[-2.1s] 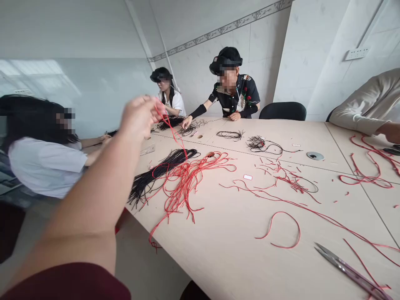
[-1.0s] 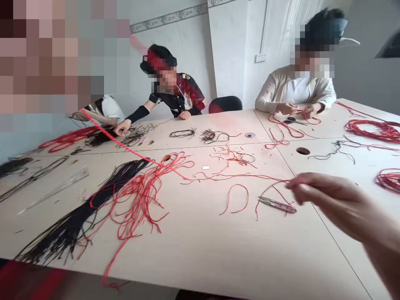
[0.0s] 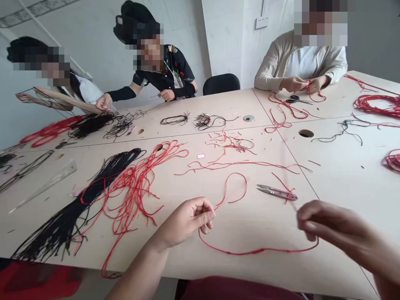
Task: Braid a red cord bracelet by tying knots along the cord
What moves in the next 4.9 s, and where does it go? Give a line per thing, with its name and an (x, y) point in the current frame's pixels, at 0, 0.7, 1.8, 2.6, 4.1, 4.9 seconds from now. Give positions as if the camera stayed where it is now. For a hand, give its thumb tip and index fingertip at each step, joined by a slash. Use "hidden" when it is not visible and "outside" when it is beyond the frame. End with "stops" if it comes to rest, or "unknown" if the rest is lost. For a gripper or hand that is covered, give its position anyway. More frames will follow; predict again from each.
long red braided bracelet cord: (258, 251) (273, 281) (277, 271) (218, 250) (234, 248) (242, 243)
short thin red cord: (236, 174) (236, 174) (236, 174) (246, 184) (232, 186) (235, 197)
left hand: (215, 212)/(210, 219) (231, 215)/(234, 224) (240, 239)/(232, 253) (210, 170)/(208, 184) (234, 184)/(232, 191) (242, 205)/(238, 215)

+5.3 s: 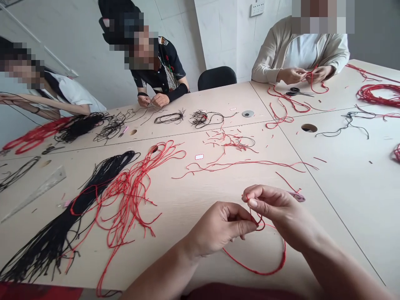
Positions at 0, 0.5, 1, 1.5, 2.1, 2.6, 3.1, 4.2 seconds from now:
long red braided bracelet cord: (261, 272) (261, 265) (262, 267) (263, 267) (252, 263) (248, 250) (250, 256) (253, 250)
short thin red cord: (255, 217) (243, 205) (243, 207) (244, 211) (236, 194) (242, 203) stops
left hand: (262, 223)/(256, 229) (250, 203)/(249, 210) (247, 208)/(248, 211) (253, 217)/(247, 234) (236, 192)/(233, 201) (246, 206)/(244, 211) (257, 218)/(250, 224) (245, 216)/(246, 223)
right hand: (246, 196)/(246, 204) (242, 202)/(232, 203) (250, 199)/(245, 207) (242, 204)/(248, 218) (243, 204)/(241, 207) (254, 204)/(245, 211) (253, 202)/(248, 219) (244, 210)/(240, 210)

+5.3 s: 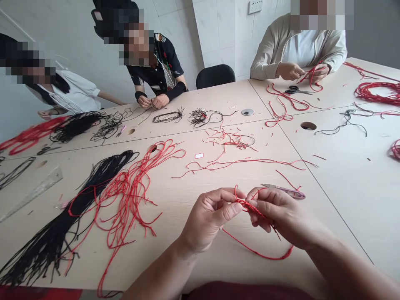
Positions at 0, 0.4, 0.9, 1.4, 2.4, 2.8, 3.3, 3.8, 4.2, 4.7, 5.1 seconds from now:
long red braided bracelet cord: (259, 254) (259, 256) (261, 250) (263, 254) (262, 259) (264, 267) (262, 266) (261, 266) (259, 271) (248, 265) (236, 254)
short thin red cord: (242, 200) (235, 191) (237, 195) (242, 199) (242, 199) (242, 199) (242, 196) (238, 194) (240, 196) (238, 194) (242, 198)
left hand: (244, 204)/(241, 210) (237, 195)/(232, 203) (241, 202)/(243, 211) (244, 207)/(246, 216) (242, 202)/(242, 208) (245, 202)/(241, 206) (244, 197)/(242, 205) (240, 191)/(237, 201) (244, 194)/(240, 204) (245, 195)/(241, 203) (245, 194)/(237, 201)
right hand: (246, 198)/(249, 210) (246, 192)/(244, 201) (257, 193)/(244, 185) (259, 198)/(241, 201) (251, 190)/(249, 196) (247, 193)/(249, 201) (245, 194)/(249, 194) (242, 202)/(237, 192) (242, 202)/(238, 201) (247, 201)/(240, 204) (255, 202)/(248, 205)

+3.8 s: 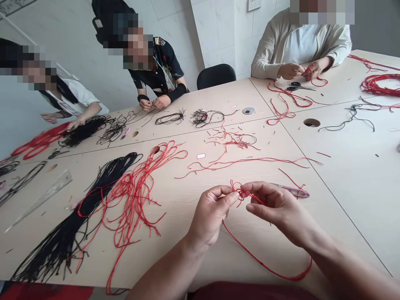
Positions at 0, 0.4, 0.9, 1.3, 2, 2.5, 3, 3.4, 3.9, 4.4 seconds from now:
long red braided bracelet cord: (264, 265) (262, 270) (250, 264) (238, 253) (235, 248) (248, 249) (257, 258) (263, 263) (265, 266) (268, 266)
short thin red cord: (240, 193) (241, 195) (240, 193) (243, 197) (238, 196) (231, 202) (235, 201) (240, 200) stops
left hand: (241, 191)/(239, 200) (246, 194)/(242, 203) (247, 195)/(243, 203) (246, 193)/(239, 200) (236, 189)/(232, 191) (222, 176)/(220, 186) (232, 181)/(230, 194) (241, 191)/(231, 189) (239, 189)/(230, 185) (245, 201)/(233, 185)
right hand: (244, 202)/(239, 192) (244, 201)/(240, 200) (249, 200)/(242, 204) (257, 201)/(250, 204) (251, 216)/(244, 217) (263, 233)/(260, 248) (248, 198)/(236, 197) (242, 214)/(242, 218) (243, 222)/(253, 227) (246, 227)/(250, 223)

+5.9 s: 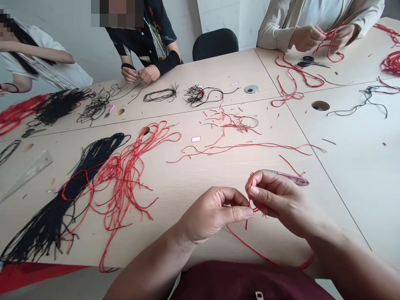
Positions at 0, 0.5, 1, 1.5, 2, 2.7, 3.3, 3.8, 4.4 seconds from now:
long red braided bracelet cord: (262, 255) (256, 250) (255, 248) (253, 250) (252, 251) (239, 232) (254, 229) (261, 229) (261, 232)
short thin red cord: (252, 204) (245, 197) (243, 198) (242, 198) (243, 198) (228, 186) (244, 190) (246, 190) (245, 198)
left hand: (257, 212)/(249, 217) (247, 195)/(243, 201) (250, 193)/(243, 200) (252, 194)/(245, 201) (251, 197)/(243, 202) (231, 174)/(226, 182) (246, 197)/(246, 206) (244, 197)/(245, 204) (253, 203)/(244, 203)
right hand: (247, 186)/(251, 195) (251, 196)/(248, 205) (250, 196)/(247, 201) (253, 198)/(251, 203) (251, 198)/(245, 203) (232, 203)/(232, 207) (254, 184)/(242, 173) (248, 179)/(245, 182) (245, 188)/(243, 197)

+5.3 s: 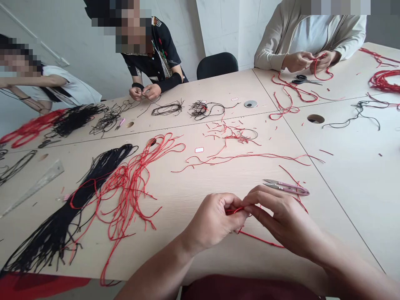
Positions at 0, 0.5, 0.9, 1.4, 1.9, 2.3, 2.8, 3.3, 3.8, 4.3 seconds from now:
long red braided bracelet cord: (262, 241) (272, 247) (274, 253) (276, 253) (277, 255) (270, 252) (270, 251) (269, 250) (249, 239) (242, 226)
short thin red cord: (242, 209) (256, 216) (261, 219) (264, 220) (260, 215) (248, 202) (254, 208) (244, 200) (233, 193) (231, 198)
left hand: (259, 215)/(246, 221) (264, 231)/(256, 225) (266, 242)/(261, 243) (262, 249)/(263, 260) (266, 245)/(269, 242) (256, 211)/(256, 227) (262, 219)/(257, 226) (248, 201)/(248, 212) (234, 190)/(241, 204) (231, 189)/(228, 203)
right hand: (248, 204)/(243, 212) (253, 184)/(254, 195) (253, 186)/(256, 197) (258, 179)/(264, 192) (257, 181)/(261, 191) (252, 187)/(246, 195) (250, 193)/(254, 204) (252, 188)/(254, 197) (238, 204)/(237, 212) (242, 217)/(244, 232)

